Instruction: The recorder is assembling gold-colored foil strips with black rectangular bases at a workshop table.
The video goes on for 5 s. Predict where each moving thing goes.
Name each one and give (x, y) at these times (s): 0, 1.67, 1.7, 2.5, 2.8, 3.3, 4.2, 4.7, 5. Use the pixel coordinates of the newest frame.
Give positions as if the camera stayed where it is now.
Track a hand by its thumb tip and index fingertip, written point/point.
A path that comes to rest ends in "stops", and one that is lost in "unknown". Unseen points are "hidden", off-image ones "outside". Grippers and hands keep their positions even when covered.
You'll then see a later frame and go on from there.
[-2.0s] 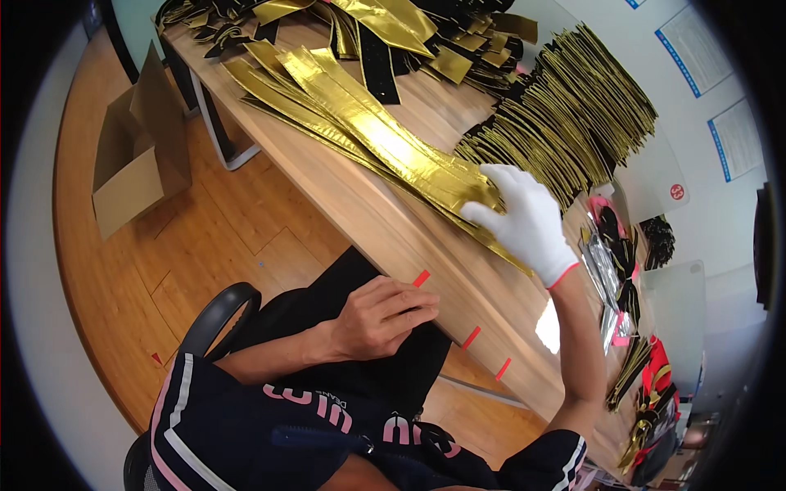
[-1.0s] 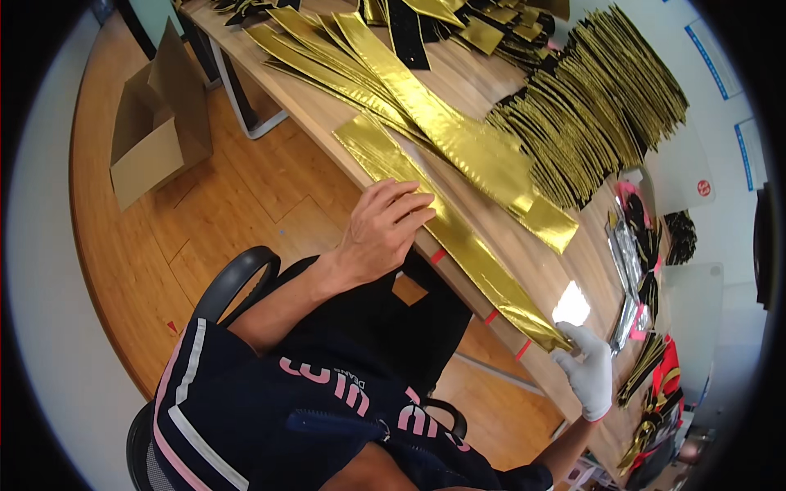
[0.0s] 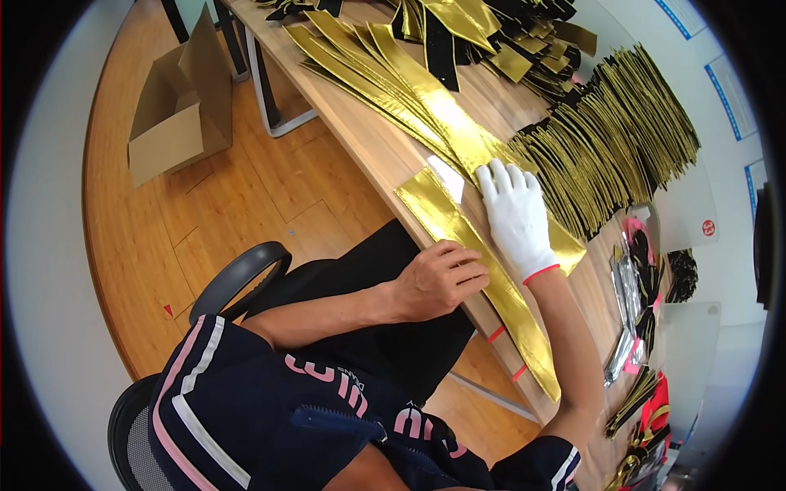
gold foil strip with black backing: (494, 280) (490, 295) (489, 296) (488, 305) (493, 311) (494, 315) (492, 320) (503, 324) (504, 326)
left hand: (473, 285)/(483, 279) (466, 317)/(477, 309) (459, 314)/(471, 309) (444, 263)/(437, 258) (444, 262)/(434, 257) (445, 265)/(434, 265) (440, 266)/(433, 260) (436, 264)/(445, 263) (433, 267)/(446, 265)
right hand: (492, 196)/(489, 164) (479, 254)/(486, 222) (479, 258)/(486, 223) (476, 253)/(478, 241) (479, 252)/(484, 245) (480, 249)/(479, 238) (478, 249)/(477, 240) (483, 248)/(484, 245) (483, 248)/(481, 247)

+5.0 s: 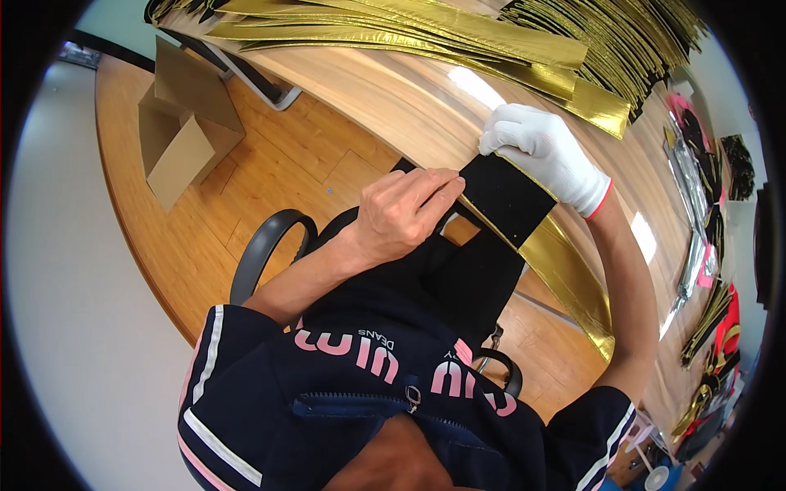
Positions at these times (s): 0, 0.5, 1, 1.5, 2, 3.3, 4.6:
gold foil strip with black backing: (544, 245) (546, 248) (550, 249) (545, 244) (560, 246) (553, 257) (554, 257)
left hand: (442, 189)/(456, 183) (426, 206)/(458, 180) (476, 229)/(495, 182) (473, 226)/(494, 180) (468, 212)/(497, 174) (462, 205)/(492, 174) (473, 230)/(512, 197)
right hand: (497, 153)/(494, 151) (497, 151)/(497, 151) (497, 149)/(492, 144) (554, 195)/(549, 172) (502, 263)/(536, 214) (474, 249)/(507, 202) (592, 355)/(586, 339)

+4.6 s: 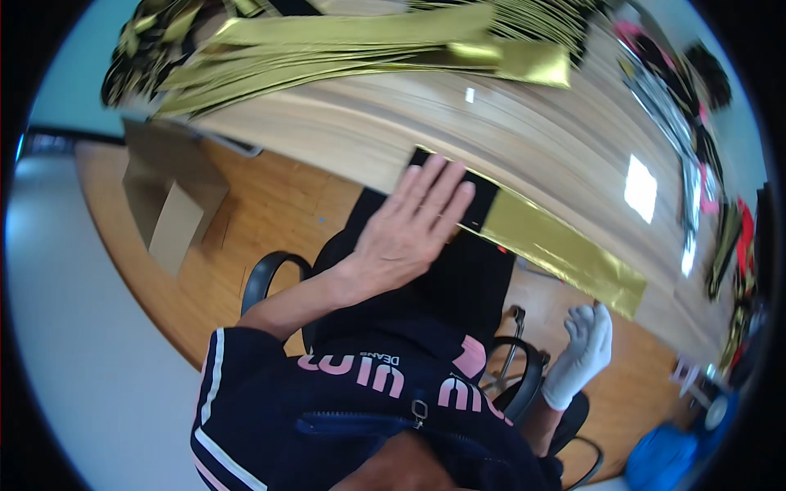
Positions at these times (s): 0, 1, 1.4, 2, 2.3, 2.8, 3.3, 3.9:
gold foil strip with black backing: (531, 230) (535, 237) (538, 239) (534, 244) (492, 216) (483, 215) stops
left hand: (437, 227)/(464, 184) (453, 234)/(475, 197) (450, 234)/(472, 197) (436, 235)/(489, 209) (436, 235)/(473, 206) (435, 234)/(461, 199) (436, 237)/(469, 196) (434, 236)/(473, 204)
right hand: (602, 319)/(593, 302) (624, 304)/(595, 317) (622, 307)/(597, 314) (601, 286)/(634, 271) (500, 253)/(535, 214) (485, 253)/(514, 211) (484, 251)/(503, 215) (472, 248)/(514, 209)

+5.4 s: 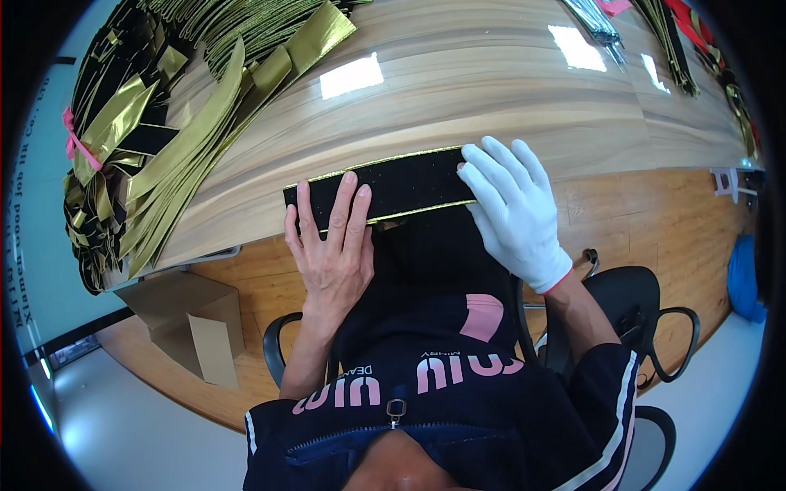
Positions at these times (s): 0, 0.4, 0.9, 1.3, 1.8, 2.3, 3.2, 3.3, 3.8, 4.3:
left hand: (359, 229)/(365, 187) (360, 230)/(365, 186) (366, 223)/(370, 187) (362, 221)/(372, 188) (363, 224)/(371, 186) (377, 222)/(379, 185) (370, 197)/(361, 174) (372, 196)/(361, 171) (368, 193)/(354, 163) (371, 196)/(358, 170)
right hand: (481, 204)/(465, 166) (498, 198)/(483, 157) (494, 190)/(470, 168) (482, 194)/(462, 181) (494, 187)/(468, 162) (495, 190)/(476, 161) unknown

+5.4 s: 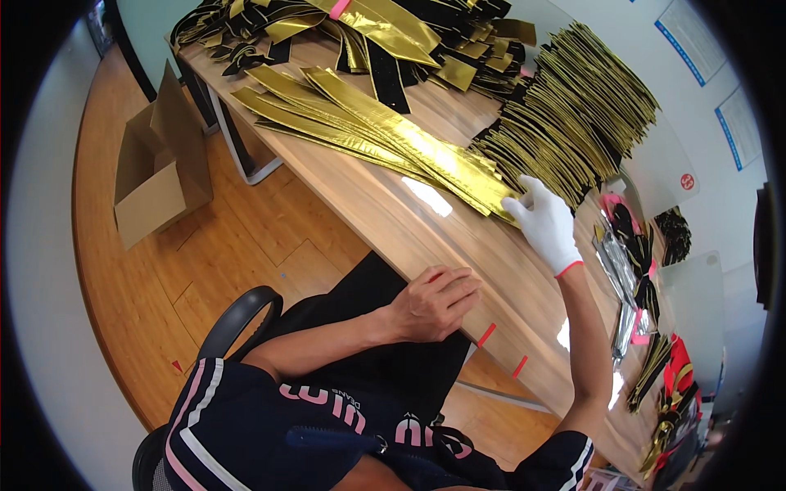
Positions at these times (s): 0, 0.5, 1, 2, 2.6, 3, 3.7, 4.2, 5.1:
gold foil strip with black backing: (415, 142) (427, 142) (453, 257) (441, 263) (442, 264) (457, 293) (473, 315) (479, 321) (483, 328)
left hand: (460, 312)/(476, 296) (460, 312)/(476, 295) (422, 293)/(442, 285) (370, 233)/(366, 218) (365, 191)/(354, 191) (383, 227)/(381, 229) (408, 257)/(402, 259) (420, 279)/(408, 281) (422, 286)/(404, 286)
right hand: (509, 202)/(524, 179) (514, 200)/(526, 180) (554, 352)/(551, 334) (475, 348)/(471, 313) (516, 374)/(515, 349) (547, 398)/(548, 378) (460, 276)/(459, 252) (452, 262)/(457, 252) (453, 260)/(457, 254)

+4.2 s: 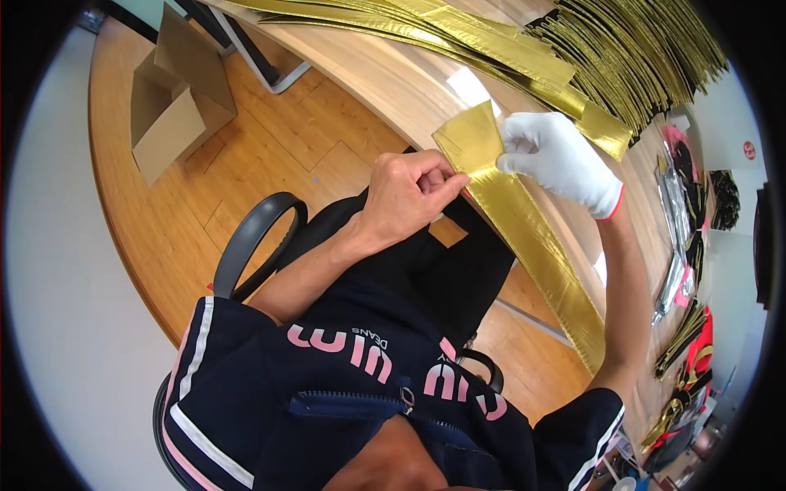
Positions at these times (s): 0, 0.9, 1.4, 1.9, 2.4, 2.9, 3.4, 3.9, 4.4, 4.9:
gold foil strip with black backing: (531, 239) (534, 249) (533, 254) (542, 266) (544, 271) (549, 279) (551, 274) (552, 257) (546, 269) (545, 266)
left hand: (462, 179)/(447, 181) (465, 188)/(443, 187) (458, 193)/(452, 185) (455, 189)/(459, 187) (435, 194)/(461, 189) (478, 225)/(503, 200) (492, 236)/(515, 196) (499, 248)/(525, 199) (508, 252)/(531, 203) (514, 267)/(532, 204)
right hand: (502, 162)/(508, 151) (503, 159)/(508, 154) (503, 166)/(498, 153) (510, 173)/(511, 164) (514, 173)/(509, 169) (515, 176)/(507, 169) (515, 172)/(504, 158) (554, 239)/(566, 207) (518, 273)/(540, 243) (521, 274)/(540, 245)

